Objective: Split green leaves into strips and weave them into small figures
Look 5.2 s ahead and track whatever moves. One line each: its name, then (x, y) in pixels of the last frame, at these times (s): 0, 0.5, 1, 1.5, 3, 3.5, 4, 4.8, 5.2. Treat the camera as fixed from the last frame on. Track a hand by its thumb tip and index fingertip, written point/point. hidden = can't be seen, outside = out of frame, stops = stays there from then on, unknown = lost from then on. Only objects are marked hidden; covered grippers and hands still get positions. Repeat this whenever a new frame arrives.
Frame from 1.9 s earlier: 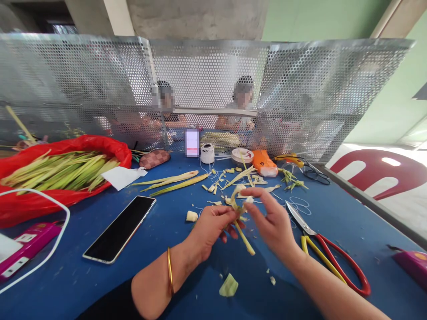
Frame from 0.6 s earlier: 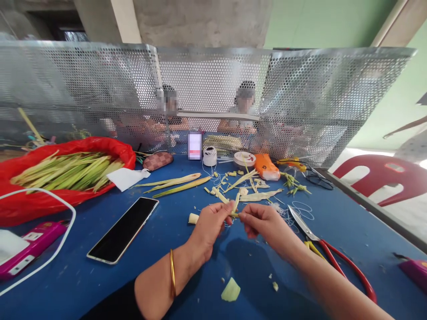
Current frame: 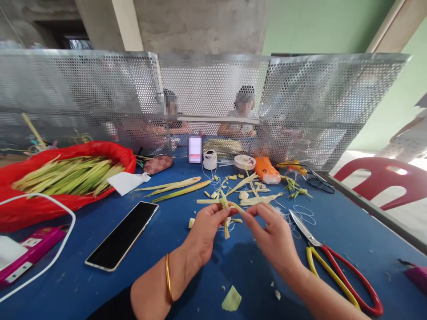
woven green leaf strip figure: (225, 205) (229, 208) (229, 207) (232, 217) (235, 210) (233, 211) (230, 211) (232, 213) (239, 227)
left hand: (236, 206)/(236, 207) (239, 211)/(240, 213) (237, 208)/(235, 208) (231, 206)/(229, 227) (240, 214)/(240, 212) (239, 216)/(238, 215) (238, 210)/(236, 211) (241, 211)/(236, 218) (250, 228)/(247, 235)
right hand: (245, 211)/(247, 212) (227, 229)/(228, 242) (238, 212)/(240, 217) (231, 223)/(231, 230) (229, 225)/(228, 233) (229, 231)/(233, 243) (240, 217)/(243, 228) (236, 221)/(243, 240) (242, 211)/(246, 223)

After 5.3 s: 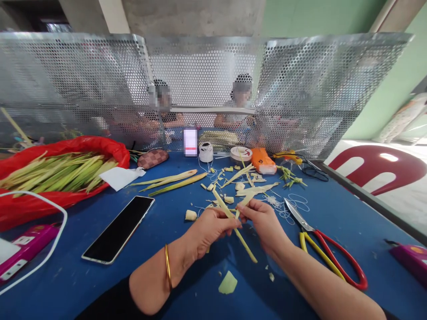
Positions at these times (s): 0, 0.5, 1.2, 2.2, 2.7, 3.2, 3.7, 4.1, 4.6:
woven green leaf strip figure: (234, 219) (238, 229) (233, 215) (226, 198) (228, 203) (225, 203) (250, 224) (239, 233) (221, 211)
left hand: (246, 221)/(243, 227) (251, 227)/(241, 241) (236, 203)/(241, 218) (233, 202)/(232, 199) (234, 206)/(233, 200) (232, 209)/(233, 202) (231, 206)/(260, 228) (255, 234)/(253, 242) unknown
right hand: (237, 202)/(241, 214) (232, 213)/(237, 220) (248, 189)/(246, 196) (234, 206)/(234, 207) (226, 222)/(230, 226) (232, 212)/(240, 222) (237, 203)/(250, 214) (229, 216)/(236, 225) (231, 227)/(225, 227)

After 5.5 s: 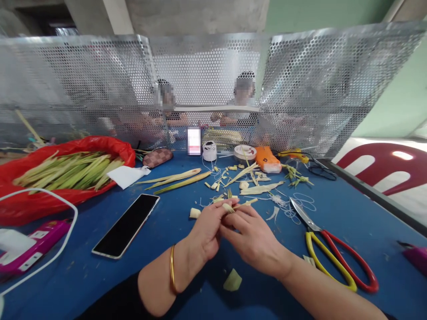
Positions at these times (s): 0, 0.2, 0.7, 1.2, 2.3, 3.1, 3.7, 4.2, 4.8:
woven green leaf strip figure: (229, 208) (229, 208) (236, 213) (232, 209) (240, 214) (235, 203) (237, 202) (238, 207) (242, 220)
left hand: (236, 206)/(239, 201) (235, 206)/(239, 201) (239, 208)/(242, 204) (232, 203)/(238, 203) (245, 211)/(248, 214) (245, 207)/(246, 214) (240, 205)/(242, 210) (238, 211)/(242, 217) (237, 221)/(242, 230)
right hand: (224, 231)/(216, 232) (230, 224)/(224, 228) (245, 200)/(245, 207) (239, 201)/(240, 202) (244, 204)/(242, 210) (243, 202)/(242, 205) (243, 202)/(244, 204) (243, 211)/(243, 214) (240, 207)/(240, 212)

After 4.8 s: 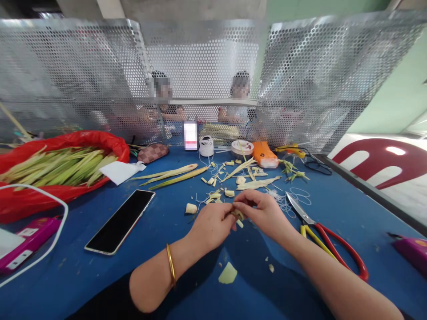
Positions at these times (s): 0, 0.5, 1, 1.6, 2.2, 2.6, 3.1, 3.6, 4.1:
woven green leaf strip figure: (238, 215) (247, 223) (243, 222) (246, 222) (232, 204) (235, 201) (231, 204) (226, 196) (222, 198)
left hand: (233, 216)/(237, 225) (253, 223)/(244, 232) (250, 207)/(246, 213) (251, 212)/(243, 219) (237, 198)/(236, 202) (234, 196)/(234, 197) (231, 196)/(229, 213) (224, 190)/(225, 204) (219, 184)/(223, 194)
right hand: (236, 202)/(236, 206) (240, 196)/(242, 203) (238, 197)/(239, 204) (249, 183)/(245, 191) (227, 210)/(225, 218) (235, 195)/(247, 206) (233, 202)/(233, 200) (233, 201)/(237, 210) (231, 206)/(243, 218)

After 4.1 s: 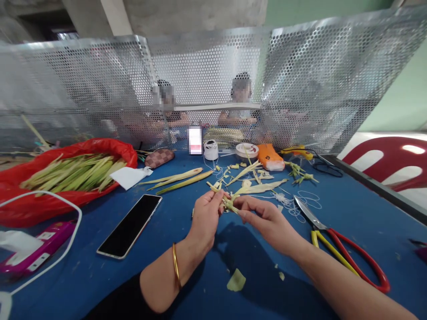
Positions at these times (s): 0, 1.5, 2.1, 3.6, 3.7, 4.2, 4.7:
woven green leaf strip figure: (228, 203) (248, 228) (232, 195) (233, 203) (233, 203) (241, 216) (243, 213)
left hand: (225, 188)/(229, 198) (255, 229)/(243, 240) (239, 197)/(239, 195) (237, 202)/(236, 204) (236, 202)/(235, 203) (241, 209)/(246, 215) (243, 208)/(246, 213)
right hand: (238, 211)/(250, 223) (243, 210)/(244, 214) (246, 198)/(245, 202) (243, 203)/(244, 211) (243, 202)/(245, 211) (239, 202)/(241, 211) (243, 197)/(244, 208)

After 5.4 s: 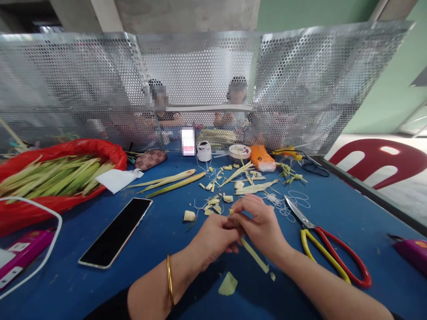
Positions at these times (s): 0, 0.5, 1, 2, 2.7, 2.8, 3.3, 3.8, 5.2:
woven green leaf strip figure: (240, 232) (227, 205) (220, 198) (226, 202) (233, 209) (240, 219) (240, 220) (226, 206) (224, 205)
left hand: (245, 233)/(246, 241) (235, 205)/(232, 210) (225, 197)/(227, 198) (234, 205)/(233, 201) (237, 214)/(237, 207) (241, 225)/(244, 212) (244, 222)/(246, 230) (229, 203)/(232, 203) (231, 206)/(231, 205)
right hand: (233, 212)/(234, 219) (231, 210)/(239, 224) (233, 202)/(232, 210) (224, 218)/(228, 234) (239, 197)/(238, 202) (239, 197)/(242, 207) (235, 205)/(242, 215) (235, 212)/(228, 215) (236, 219)/(223, 217)

